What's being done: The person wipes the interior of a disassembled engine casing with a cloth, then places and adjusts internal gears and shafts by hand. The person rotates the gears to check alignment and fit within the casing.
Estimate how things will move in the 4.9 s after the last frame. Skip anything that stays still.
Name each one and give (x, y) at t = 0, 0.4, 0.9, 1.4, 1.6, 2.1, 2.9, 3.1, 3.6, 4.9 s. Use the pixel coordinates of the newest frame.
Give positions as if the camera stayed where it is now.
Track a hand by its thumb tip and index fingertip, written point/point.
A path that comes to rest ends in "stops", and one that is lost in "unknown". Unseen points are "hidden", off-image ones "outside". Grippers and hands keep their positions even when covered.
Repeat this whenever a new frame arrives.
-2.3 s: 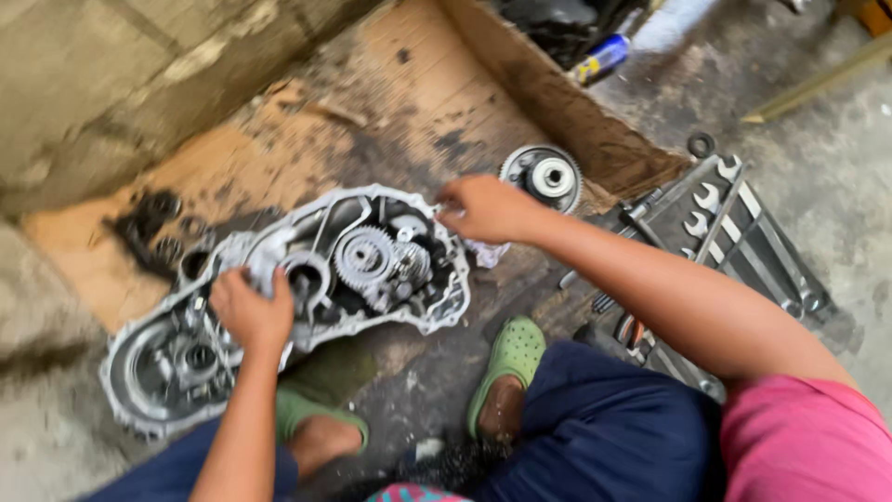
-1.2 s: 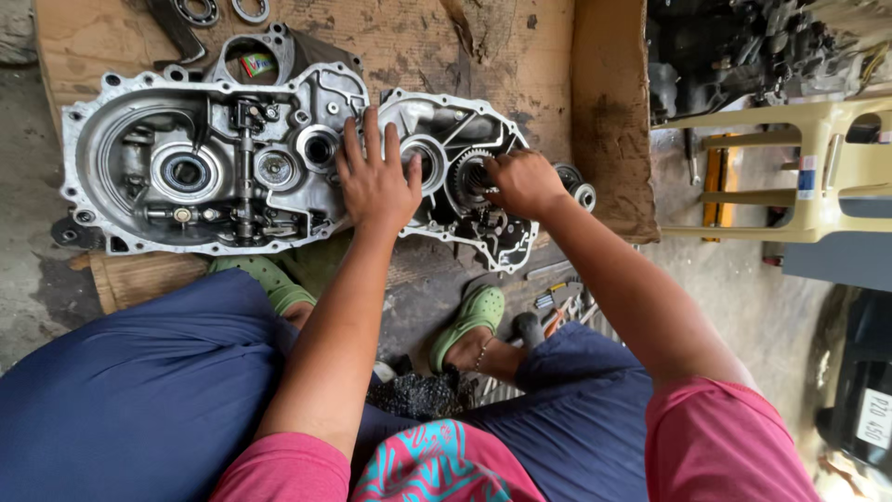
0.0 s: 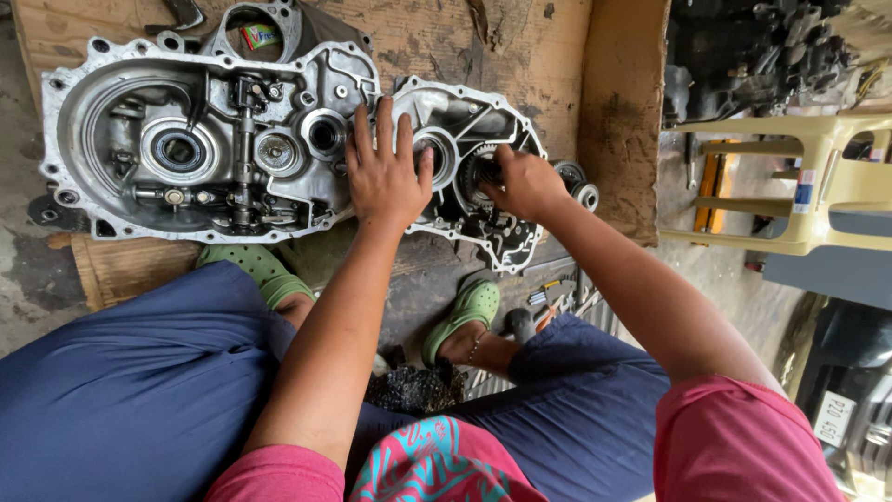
silver gearbox casing half with gears: (454, 169) (457, 169) (455, 168) (457, 167) (457, 168) (458, 169) (425, 156) (422, 157) (426, 162) (429, 160)
slender geared shaft: (529, 205) (529, 205) (529, 205) (529, 205) (529, 205) (529, 205) (502, 196) (498, 195) (505, 198) (506, 197)
left hand: (427, 151)/(401, 115) (430, 153)/(404, 116) (433, 152)/(406, 116) (431, 153)/(406, 117) (431, 155)/(406, 119) (418, 154)/(389, 115) (354, 136)/(330, 100) (357, 134)/(328, 98) (450, 189)/(452, 147) (462, 186)/(440, 157)
right hand: (485, 188)/(504, 156) (482, 172)/(511, 172) (486, 191)/(503, 145) (485, 194)/(502, 155) (489, 197)/(499, 163) (582, 143)/(551, 145) (494, 148)/(450, 157) (490, 148)/(447, 149) (500, 154)/(452, 158) (497, 165)/(453, 159)

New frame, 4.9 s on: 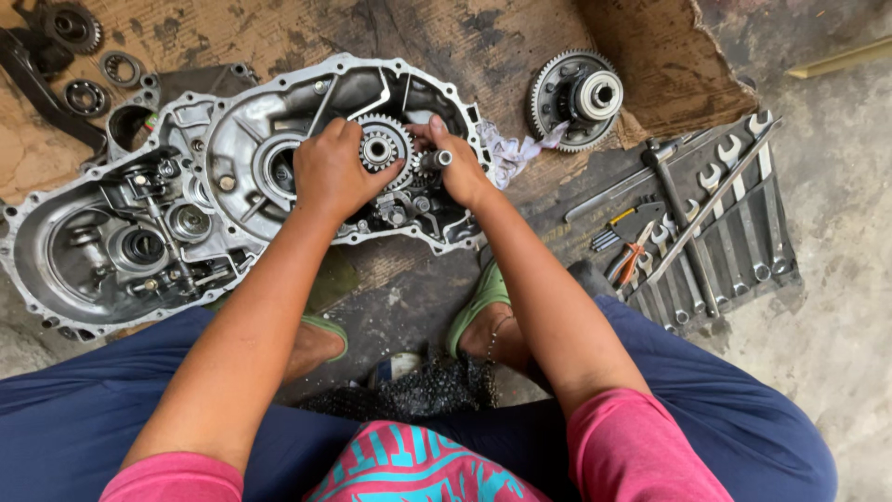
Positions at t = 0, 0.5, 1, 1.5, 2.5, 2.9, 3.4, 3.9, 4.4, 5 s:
slender geared shaft: (435, 159) (430, 159) (416, 163) (413, 167) (418, 164) (414, 158) (413, 161) (418, 162) (424, 159) (425, 161)
left hand: (400, 164)/(357, 146) (399, 154)/(352, 150) (369, 205)/(356, 213) (365, 205)/(361, 207) (357, 199)/(366, 205) (351, 191)/(362, 200) (360, 196)/(365, 199) (365, 196)/(368, 201) (372, 191)/(371, 195) (371, 190)/(365, 197)
right hand: (437, 118)/(408, 130) (438, 124)/(406, 118) (416, 116)/(393, 130) (420, 123)/(392, 132) (430, 150)/(429, 150) (419, 189)/(424, 194) (414, 185)/(420, 192) (417, 193)/(425, 193) (424, 191)/(428, 213) (422, 186)/(431, 212)

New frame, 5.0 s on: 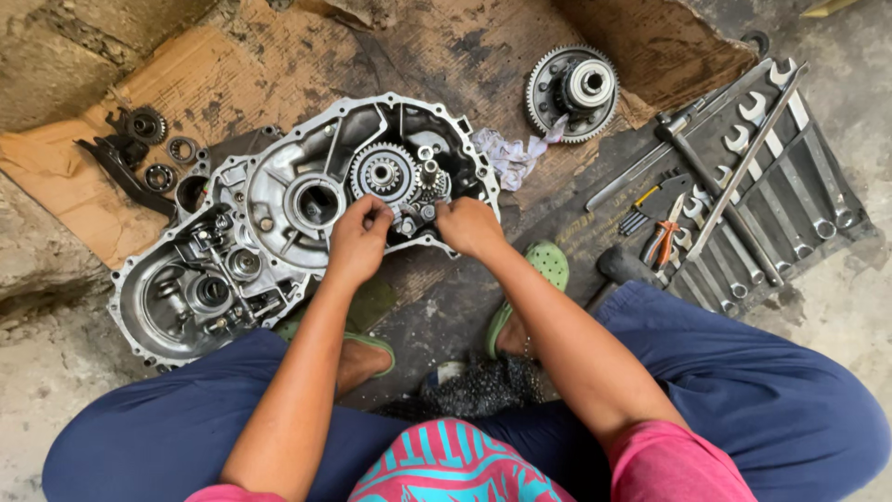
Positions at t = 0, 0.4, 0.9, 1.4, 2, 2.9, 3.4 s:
left hand: (390, 212)/(387, 219) (390, 214)/(385, 217) (394, 220)/(390, 219) (394, 222)/(390, 215) (395, 225)/(391, 221) (354, 209)/(381, 216) (373, 222)/(386, 232)
right hand: (437, 201)/(452, 224) (433, 199)/(456, 230) (456, 143)/(446, 150) (431, 133)/(422, 165) (437, 140)/(419, 163) (464, 138)/(435, 154) (439, 147)/(424, 168)

